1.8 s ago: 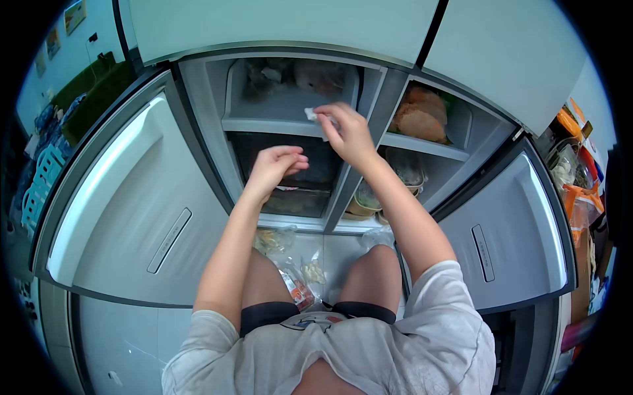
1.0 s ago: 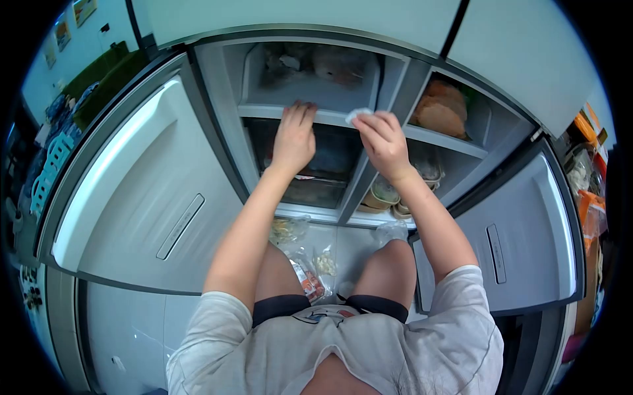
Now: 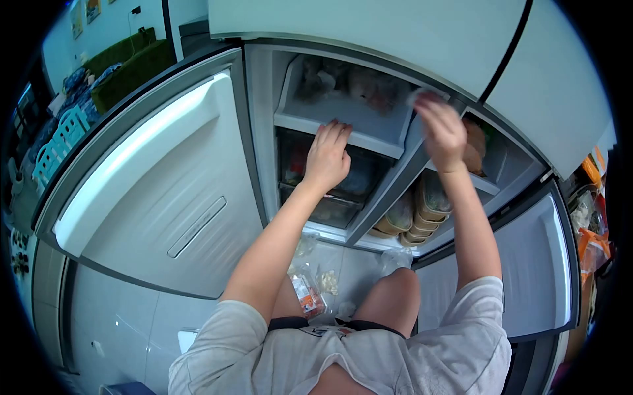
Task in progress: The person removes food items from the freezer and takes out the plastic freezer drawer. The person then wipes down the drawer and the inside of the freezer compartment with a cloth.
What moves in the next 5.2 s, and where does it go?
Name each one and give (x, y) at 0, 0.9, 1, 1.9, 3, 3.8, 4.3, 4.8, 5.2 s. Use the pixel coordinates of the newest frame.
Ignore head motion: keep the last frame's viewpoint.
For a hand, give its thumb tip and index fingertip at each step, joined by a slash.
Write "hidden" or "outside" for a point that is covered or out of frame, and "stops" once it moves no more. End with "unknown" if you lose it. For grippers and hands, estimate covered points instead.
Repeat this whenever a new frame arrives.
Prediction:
small white wipe: (415, 98) (461, 110) (468, 115) (456, 118) (364, 255) (360, 280) (358, 294) stops
clear plastic box of sliced meat: (306, 293) (306, 293) (306, 293) (306, 293) (306, 293) (306, 293) (297, 291) (313, 271) (350, 243)
left hand: (342, 151)/(348, 127) (354, 150)/(348, 127) (355, 149)/(350, 125) (359, 152)/(351, 127) (264, 264)/(261, 274) (258, 276)/(264, 280) (290, 301)/(284, 299) (296, 280)/(296, 276) (327, 240)/(326, 236)
right hand: (425, 113)/(419, 102) (470, 127)/(470, 116) (481, 131)/(480, 121) (467, 134)/(467, 125) (363, 255)/(361, 251) (335, 276)/(338, 280) (323, 309)/(321, 307) (344, 286)/(337, 276) (380, 267)/(380, 248)

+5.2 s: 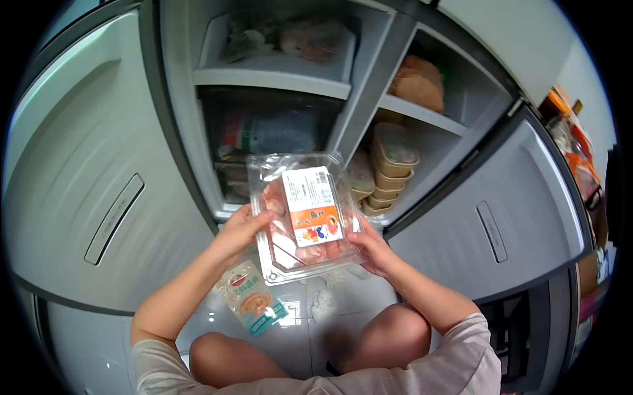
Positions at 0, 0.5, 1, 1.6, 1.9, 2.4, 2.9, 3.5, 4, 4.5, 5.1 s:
clear plastic box of sliced meat: (305, 214) (286, 196) (306, 207) (321, 226) (323, 223) (333, 215) (335, 226) (359, 290) (417, 241) (251, 81) (106, 137)
large smoky freezer drawer with packaged food: (272, 126) (272, 126) (272, 126) (272, 126) (272, 126) (270, 127) (263, 154) (265, 151) (267, 157) (283, 117) (283, 117)
left hand: (272, 212)/(272, 210) (222, 189)/(244, 187) (257, 206)/(267, 203) (301, 240)/(290, 212) (282, 211)/(278, 202) (244, 90)/(246, 88) (236, 123)/(237, 125) (233, 109)/(236, 116) (233, 122)/(234, 136) (147, 121)/(192, 185) (54, 216)/(110, 236)
right hand: (349, 234)/(343, 213) (343, 217)/(321, 203) (347, 236)/(332, 223) (358, 231)/(337, 232) (361, 229)/(338, 230) (368, 222)/(346, 223) (376, 237)/(349, 236) (407, 283)/(370, 295) (487, 232)/(434, 246) (378, 174)/(331, 236) (384, 236)/(377, 282)

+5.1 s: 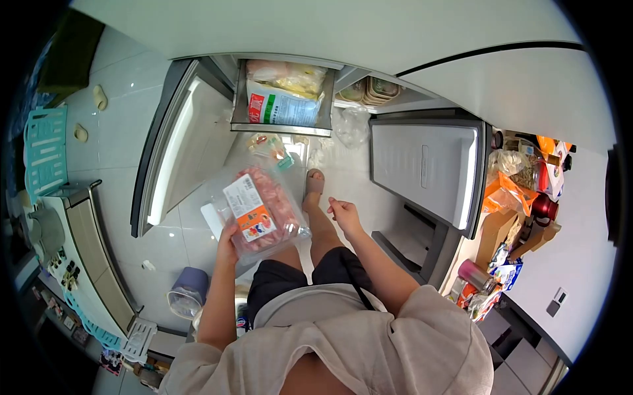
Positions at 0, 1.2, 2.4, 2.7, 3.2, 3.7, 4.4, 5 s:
clear plastic box of sliced meat: (257, 210) (265, 203) (275, 151) stops
clear freezer drawer with silver rim: (294, 174) (294, 174) (294, 174) (266, 108) (273, 122) (278, 129) (269, 134) (244, 124)
white shopping bag with red and blue logo: (281, 89) (281, 89) (281, 89) (281, 89) (281, 89) (281, 89) (274, 104) (265, 129)
left hand: (234, 226)/(242, 210) (253, 222)/(260, 212) (270, 154)/(266, 143) (269, 153)/(269, 142) (275, 127)/(273, 120) (262, 121)/(262, 120) (256, 121)/(257, 120) (253, 118)/(259, 121)
right hand: (330, 198)/(326, 209) (307, 146)/(302, 145) (299, 87)/(297, 84) (295, 86)/(295, 79) (292, 119)/(291, 114) (283, 131)/(281, 128) (291, 91)/(290, 85) (276, 146)/(277, 144)

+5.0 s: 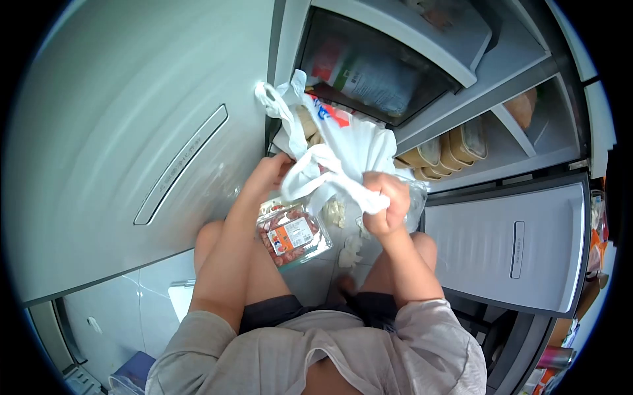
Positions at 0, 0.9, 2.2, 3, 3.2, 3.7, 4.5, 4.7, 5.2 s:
clear freezer drawer with silver rim: (280, 146) (320, 160) stops
white shopping bag with red and blue logo: (346, 148) (493, 193) (369, 231) (369, 231) (369, 231) (369, 231) (369, 231) (369, 231) (388, 246)
zip bag of dumplings: hidden (299, 139) (299, 139) (331, 127) (344, 126) (358, 163) (370, 202) (380, 219) (495, 221)
left hand: (286, 155)/(293, 166) (503, 70)/(502, 90) (295, 162)/(297, 157) (284, 146)/(284, 137) (299, 145)/(283, 114) (327, 151)/(326, 141) (338, 164)/(342, 177) (356, 190)/(361, 189) (394, 241)/(403, 223)
right hand: (364, 196)/(363, 193) (554, 205)/(554, 203) (328, 160)/(334, 158) (377, 103)/(370, 106) (400, 106)/(393, 107) (431, 140)/(394, 131) (427, 182)/(419, 165) (401, 227)/(400, 215) (515, 222)/(515, 216)

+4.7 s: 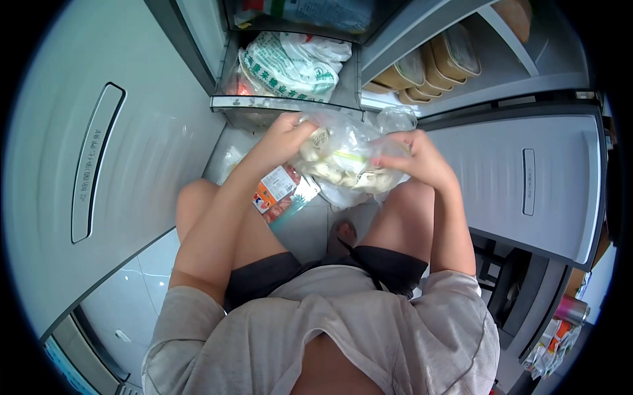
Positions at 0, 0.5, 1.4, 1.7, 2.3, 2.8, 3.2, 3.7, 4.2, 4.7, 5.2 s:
white shopping bag with red and blue logo: (344, 195) (368, 184) (392, 188) (376, 185) (380, 183) (368, 175) (358, 171) (377, 171) (398, 171) (396, 188) (374, 179)
zip bag of dumplings: (350, 156) (503, 150) (468, 180) (476, 180) (446, 163) (376, 190) (365, 190) (380, 175) (424, 165) hidden hidden
left hand: (320, 126)/(327, 123) (383, 179)/(390, 156) (401, 141)/(412, 130) (389, 150)/(391, 140) (352, 216)/(349, 208) (348, 222)/(346, 216) (361, 228)/(358, 223) (351, 198)/(351, 190) (427, 199)/(429, 188) (415, 187)/(420, 175) (307, 138)/(303, 95)
right hand: (384, 162)/(381, 148) (525, 152)/(525, 144) (489, 177)/(483, 165) (493, 179)/(488, 168) (457, 146)/(442, 139) (385, 152)/(380, 152) (372, 186)/(365, 174) (429, 159)/(432, 155) (491, 165)/(486, 172) (467, 190)/(470, 197) (303, 58)/(323, 57)

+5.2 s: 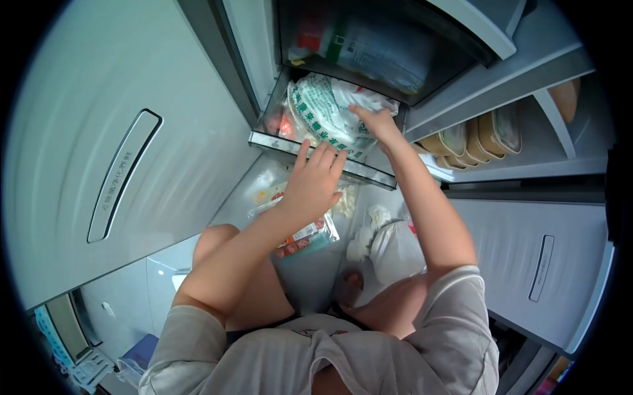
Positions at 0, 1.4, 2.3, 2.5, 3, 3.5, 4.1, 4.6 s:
white bag bundle with green and red print: (336, 114) (319, 97) (432, 195) (421, 191) (433, 197) stops
clear bag of pale yellow buns: hidden hidden (298, 115) (298, 115) (303, 114) (326, 111) (470, 154) (513, 212)
left hand: (338, 195)/(344, 152) (276, 129)/(275, 107) (308, 174)/(302, 154) (307, 173)/(302, 153) (308, 173)/(302, 154) (311, 169)/(296, 133) (433, 106)/(431, 101) (541, 146)/(535, 153)
right hand: (352, 107)/(372, 108) (364, 113)/(375, 89) (458, 215)/(460, 202) (454, 205)/(460, 195) (308, 133)/(314, 139) (389, 96)/(388, 107) (552, 116)/(534, 118) (503, 176)/(497, 163)

